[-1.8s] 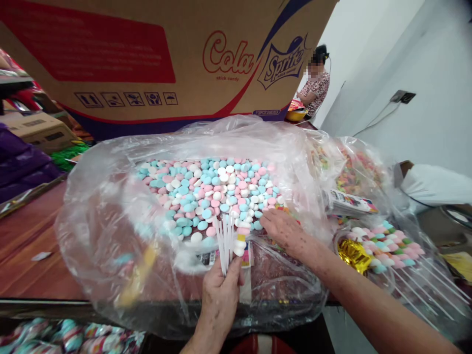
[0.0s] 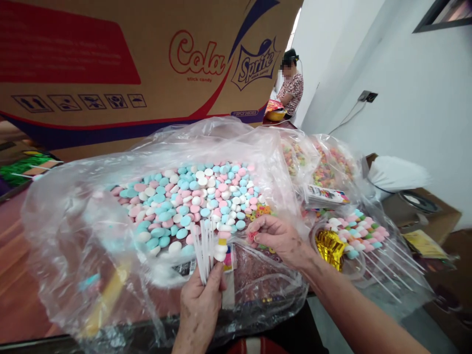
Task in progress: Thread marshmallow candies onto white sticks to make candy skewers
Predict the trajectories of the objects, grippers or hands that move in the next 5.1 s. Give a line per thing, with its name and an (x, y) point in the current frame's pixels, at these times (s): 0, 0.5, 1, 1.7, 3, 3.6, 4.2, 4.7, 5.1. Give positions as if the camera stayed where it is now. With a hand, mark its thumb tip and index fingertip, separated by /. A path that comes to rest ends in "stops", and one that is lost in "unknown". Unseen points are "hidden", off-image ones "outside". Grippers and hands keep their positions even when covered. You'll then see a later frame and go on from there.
red ring candy: (251, 237) (300, 191) (295, 190) hidden hidden hidden hidden hidden hidden
right hand: (252, 238)/(253, 236) (306, 212)/(306, 212) (299, 186)/(289, 185) (262, 238)/(262, 242) (263, 235)/(261, 241) (260, 241)/(258, 242) (303, 183)/(300, 188) (269, 221)/(263, 228) (255, 237)/(254, 240)

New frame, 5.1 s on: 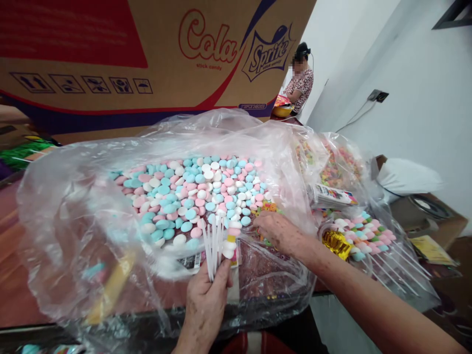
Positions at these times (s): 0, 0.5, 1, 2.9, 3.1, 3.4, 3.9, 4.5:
bunch of white sticks: (212, 247) (213, 247) (229, 250) (210, 249) stops
marshmallow skewer with white base: (232, 239) (232, 239) (242, 243) (229, 240) stops
left hand: (229, 258)/(227, 282) (232, 258)/(229, 280) (236, 263)/(238, 274) (226, 259)/(226, 282) stops
right hand: (260, 233)/(259, 236) (261, 232)/(258, 231) (254, 224)/(251, 214) (252, 226)/(245, 228) unknown

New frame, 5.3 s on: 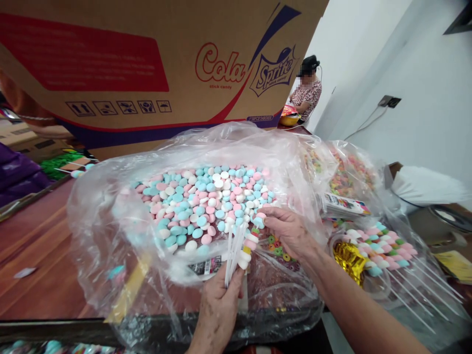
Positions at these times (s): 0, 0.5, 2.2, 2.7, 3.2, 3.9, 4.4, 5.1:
bunch of white sticks: (234, 254) (231, 254) hidden (220, 251) (216, 252) (219, 253) (217, 254) (218, 257)
marshmallow skewer with white base: (249, 247) (247, 243) (390, 247) (379, 258) stops
right hand: (262, 219)/(257, 214) (261, 229)/(251, 220) (399, 241)/(383, 224) (378, 230)/(368, 219) (245, 234)/(237, 238) (270, 225)/(262, 226) (269, 218)/(263, 221) (260, 212)/(257, 212)

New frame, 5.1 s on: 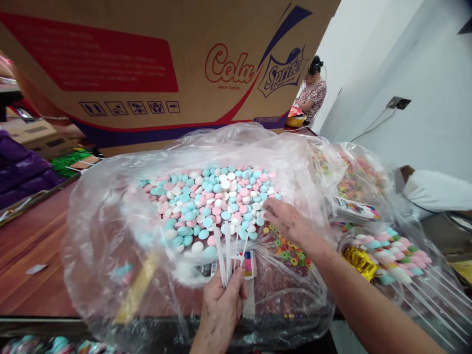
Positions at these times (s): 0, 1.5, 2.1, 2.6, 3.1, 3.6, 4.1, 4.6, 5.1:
bunch of white sticks: (225, 259) (233, 256) (237, 255) (237, 256) (234, 255) (233, 255) (232, 255) (243, 254) (242, 255)
marshmallow skewer with pink base: (244, 251) (252, 247) (254, 249) (253, 251) (251, 253) (249, 254) (247, 255) (257, 255) (255, 255)
right hand: (266, 214)/(263, 213) (261, 224)/(260, 218) (264, 228)/(263, 220) (266, 230)/(260, 221) (263, 238)/(254, 232) (267, 233)/(258, 229) (276, 237)/(268, 237) (271, 229)/(266, 225) (272, 233)/(263, 232)

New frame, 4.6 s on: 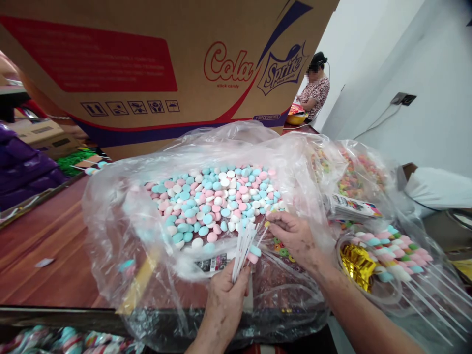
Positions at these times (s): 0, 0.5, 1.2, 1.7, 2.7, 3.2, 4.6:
bunch of white sticks: (242, 251) (241, 251) (239, 251) (239, 251) (227, 252) stops
marshmallow skewer with pink base: (255, 252) (253, 251) (253, 251) (252, 250) (243, 248) stops
yellow ring candy: (267, 224) (262, 228) (261, 233) (258, 234) (245, 241) stops
left hand: (248, 267)/(246, 285) (247, 268)/(246, 287) (247, 267)/(245, 284) (246, 266)/(246, 281) (243, 262)/(243, 277) (243, 261)/(243, 270) (245, 261)/(244, 270)
right hand: (270, 226)/(265, 223) (270, 230)/(261, 229) (270, 223)/(262, 221) (264, 232)/(257, 228) (269, 215)/(265, 214) (266, 222)/(261, 222) (263, 221)/(260, 223)

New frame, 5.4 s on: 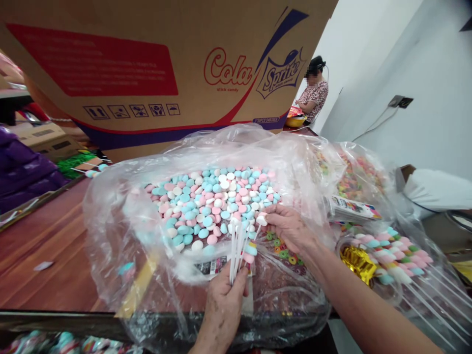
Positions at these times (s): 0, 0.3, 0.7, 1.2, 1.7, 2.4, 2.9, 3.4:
right hand: (263, 217)/(265, 216) (263, 218)/(265, 218) (261, 223)/(258, 218) (257, 230)/(252, 225) (256, 239)/(246, 230) (275, 228)/(273, 232) (279, 223)/(276, 229) (273, 234)/(266, 234)

